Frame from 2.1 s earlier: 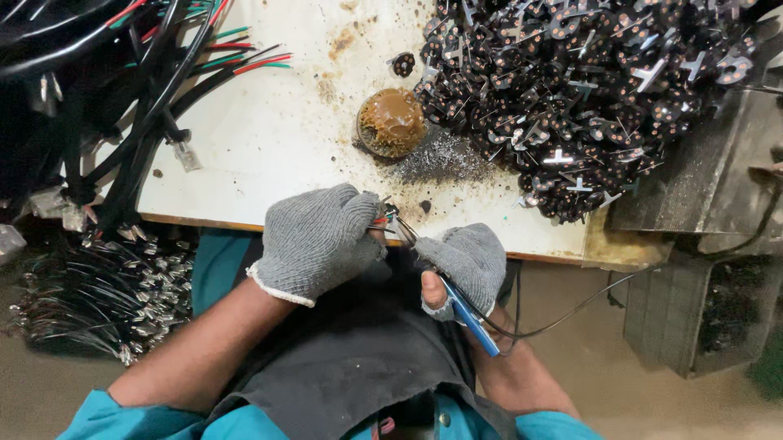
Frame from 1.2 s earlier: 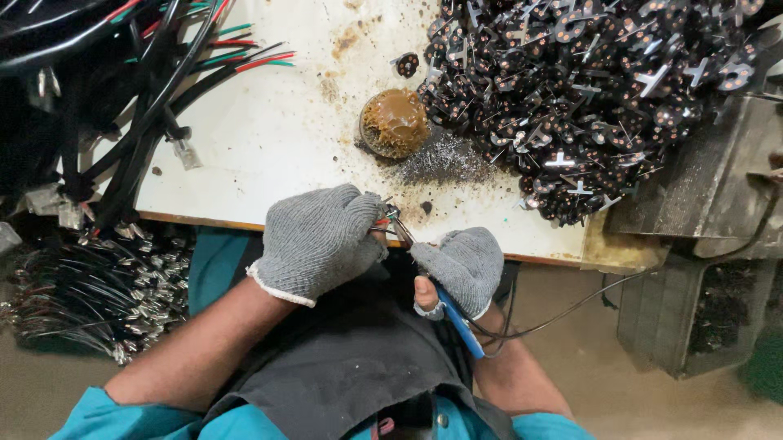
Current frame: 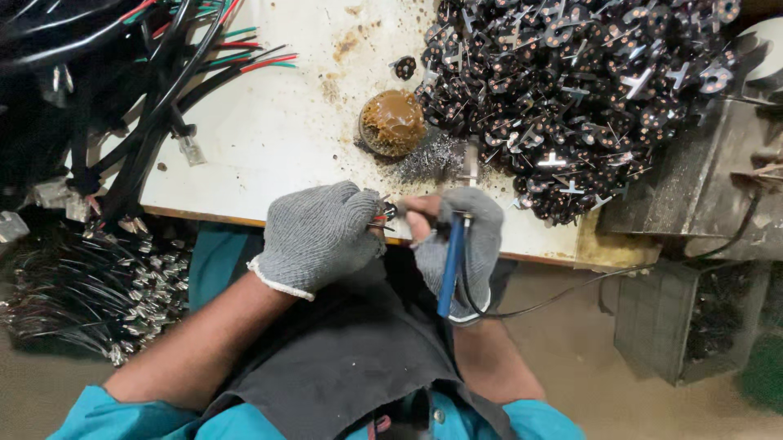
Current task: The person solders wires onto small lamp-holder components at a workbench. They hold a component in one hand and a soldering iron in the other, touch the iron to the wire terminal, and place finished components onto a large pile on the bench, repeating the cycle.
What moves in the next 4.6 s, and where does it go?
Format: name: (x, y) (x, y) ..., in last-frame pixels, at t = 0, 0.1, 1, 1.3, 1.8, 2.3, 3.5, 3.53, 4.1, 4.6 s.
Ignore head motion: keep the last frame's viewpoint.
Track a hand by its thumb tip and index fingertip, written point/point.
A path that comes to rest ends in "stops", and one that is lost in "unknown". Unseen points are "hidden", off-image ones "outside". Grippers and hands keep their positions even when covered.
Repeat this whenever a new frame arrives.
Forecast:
blue-handled soldering iron: (458, 235) (482, 233) (443, 241) (466, 244) (460, 248) (462, 242) (460, 244) (459, 246) (470, 230) (467, 231)
black cable with red and green wires: (377, 222) (376, 223) (376, 224) (381, 222) (382, 225) (382, 228) (380, 230) (380, 229) (324, 126) (329, 127)
small round black lamp-holder component: (388, 210) (388, 211) (386, 212) (395, 209) (395, 191) (395, 193) (391, 182) (388, 182) (340, 90) (342, 89)
left hand: (373, 228)/(371, 214) (375, 230)/(369, 216) (374, 233)/(369, 216) (374, 232)/(372, 218) (387, 235)/(387, 230) (379, 240)/(384, 227) (387, 243)/(374, 232) (388, 243)/(374, 233) (356, 137)/(335, 133) (361, 140)/(339, 135)
right hand: (412, 216)/(435, 203) (424, 210)/(474, 199) (403, 220)/(404, 209) (415, 226)/(432, 211) (399, 235)/(415, 234) (403, 238)/(450, 214) (404, 236)/(449, 216) (402, 237)/(446, 220) (420, 206)/(458, 200) (419, 208)/(438, 209)

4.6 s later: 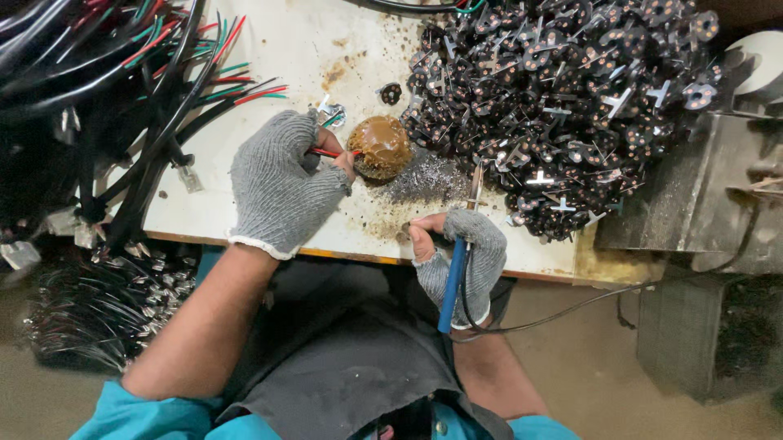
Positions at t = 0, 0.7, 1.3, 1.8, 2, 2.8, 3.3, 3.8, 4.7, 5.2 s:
blue-handled soldering iron: (460, 249) (459, 253) (453, 269) (434, 255) (425, 253) (422, 256) (429, 300) (419, 302) (433, 298) (425, 306)
black cable with red and green wires: (322, 152) (327, 202) (374, 278) (360, 229) (364, 229) (363, 231) (364, 229) (368, 232) stops
small round black lamp-holder component: (333, 115) (370, 183) (403, 245) (375, 224) (377, 225) stops
left hand: (353, 162)/(331, 159) (340, 202)/(327, 205) (381, 308)/(371, 294) (366, 242)/(351, 232) (367, 242)/(356, 232) (367, 237)/(359, 228) (370, 232)/(362, 224) (375, 233)/(365, 224) stops
right hand: (412, 227)/(430, 227) (408, 226)/(426, 223) (390, 253)/(409, 237) (378, 251)/(399, 224) (376, 246)/(392, 217) (375, 249)/(388, 219) (396, 290)/(405, 251) (396, 285)/(401, 265) (408, 285)/(413, 264) (402, 288)/(402, 271)

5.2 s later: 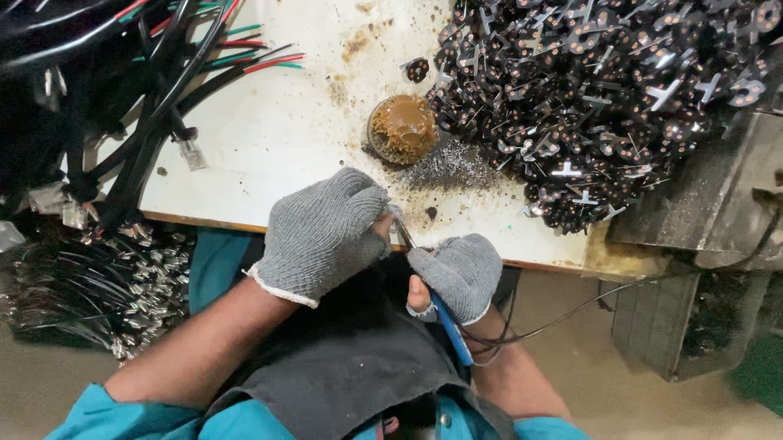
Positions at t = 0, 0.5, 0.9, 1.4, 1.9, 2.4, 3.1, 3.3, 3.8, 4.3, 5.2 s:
blue-handled soldering iron: (434, 293) (438, 291) (452, 275) (467, 237) (458, 233) (467, 235) (439, 233) (446, 233) (477, 236) (614, 218) (455, 244)
black cable with red and green wires: (383, 218) (383, 214) (382, 212) (382, 209) (383, 212) (383, 211) (364, 208) (316, 227) outside hidden hidden
left hand: (389, 219)/(376, 209) (387, 220)/(377, 208) (386, 218)/(378, 206) (387, 215)/(379, 202) (383, 217)/(375, 209) (384, 216)/(375, 207) (377, 222)/(370, 202) (305, 254)/(298, 226) (490, 31)/outside (384, 250)/(376, 240) (380, 247)/(373, 225)
right hand: (410, 274)/(411, 257) (412, 276)/(417, 256) (427, 255)/(443, 234) (433, 218)/(457, 197) (413, 220)/(447, 199) (419, 218)/(451, 207) (407, 215)/(403, 201) (405, 214)/(443, 204) (430, 210)/(483, 196) (562, 179)/(636, 184) (404, 229)/(441, 225)

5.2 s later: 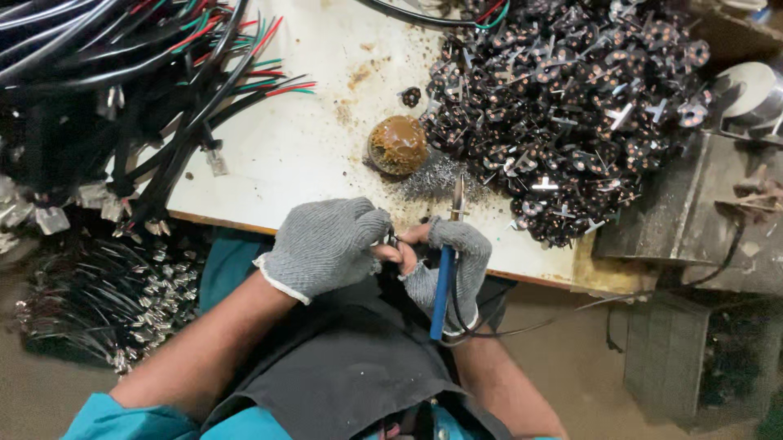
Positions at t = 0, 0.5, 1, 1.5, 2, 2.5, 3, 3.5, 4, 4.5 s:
blue-handled soldering iron: (448, 257) (449, 258) (470, 250) (462, 246) (443, 238) (440, 236) (487, 273) (465, 289) (461, 309) (471, 280)
black cable with red and green wires: (220, 98) (220, 98) (220, 98) (220, 98) (220, 98) (203, 98) (353, 249) (362, 274) (372, 270) (365, 263)
small round black lamp-holder component: (391, 241) (391, 239) (386, 230) (380, 220) (399, 218) (400, 214) (401, 222) stops
left hand: (378, 259)/(372, 238) (385, 257)/(370, 244) (375, 250)/(394, 228) (380, 236)/(387, 207) (377, 239)/(387, 199) (196, 120)/(181, 107) (326, 266)/(329, 266) (374, 296)/(374, 243) (382, 284)/(375, 258) (389, 284)/(384, 270)
right hand: (401, 244)/(434, 237) (397, 247)/(429, 239) (413, 246)/(454, 225) (425, 221)/(453, 213) (395, 226)/(428, 216) (397, 221)/(419, 217) (430, 272)/(484, 248) (401, 271)/(413, 268) (410, 286)/(440, 290) (407, 273)/(430, 261)

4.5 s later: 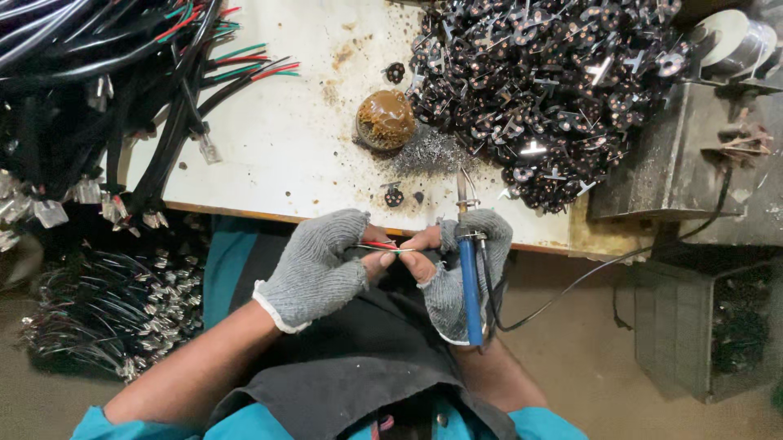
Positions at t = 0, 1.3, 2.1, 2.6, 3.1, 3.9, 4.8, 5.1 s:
blue-handled soldering iron: (467, 252) (446, 219) (440, 224) (443, 261) (437, 272) (431, 286) stops
black cable with red and green wires: (362, 244) (336, 136) (338, 206) (368, 212) (376, 214) stops
left hand: (387, 262)/(381, 250) (362, 142)/(344, 136) (359, 213)/(356, 205) (372, 218)/(369, 211) (379, 212)/(365, 211) stops
right hand: (404, 250)/(425, 237) (404, 196)/(416, 196) (393, 224)/(416, 194) (414, 248)/(425, 227) (412, 253)/(416, 235) (410, 270)/(406, 248) (414, 277)/(406, 256) (415, 273)/(409, 254)

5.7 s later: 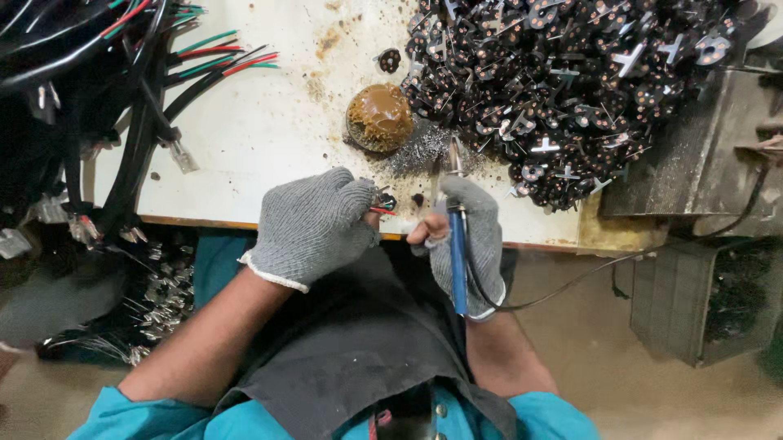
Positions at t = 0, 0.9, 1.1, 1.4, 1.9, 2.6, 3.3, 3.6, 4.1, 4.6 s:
blue-handled soldering iron: (456, 227) (464, 225) (455, 226) (457, 231) (461, 232) (459, 234) (469, 236) (455, 222) (453, 223) (446, 243)
black cable with red and green wires: (373, 209) (365, 207) (373, 216) (370, 217) (363, 222) (364, 222) (327, 200) (315, 133) (322, 134) (325, 229)
small round black lamp-holder component: (387, 202) (387, 194) (395, 194) (394, 197) (385, 177) (385, 175) (323, 136) (321, 75) (328, 80) (369, 207)
left hand: (373, 213)/(361, 207) (364, 213)/(357, 214) (379, 223)/(367, 220) (373, 223)/(365, 218) (380, 235)/(379, 224) (387, 233)/(379, 225) (356, 194)/(338, 202) (347, 137)/(330, 140) (354, 138)/(336, 138) (339, 254)/(331, 252)
right hand: (426, 207)/(439, 181) (393, 228)/(411, 206) (387, 233)/(406, 214) (400, 223)/(432, 207) (399, 232)/(442, 209) (389, 237)/(409, 226) (412, 215)/(452, 210) (409, 200)/(430, 200) (407, 199)/(423, 200) (384, 230)/(434, 222)

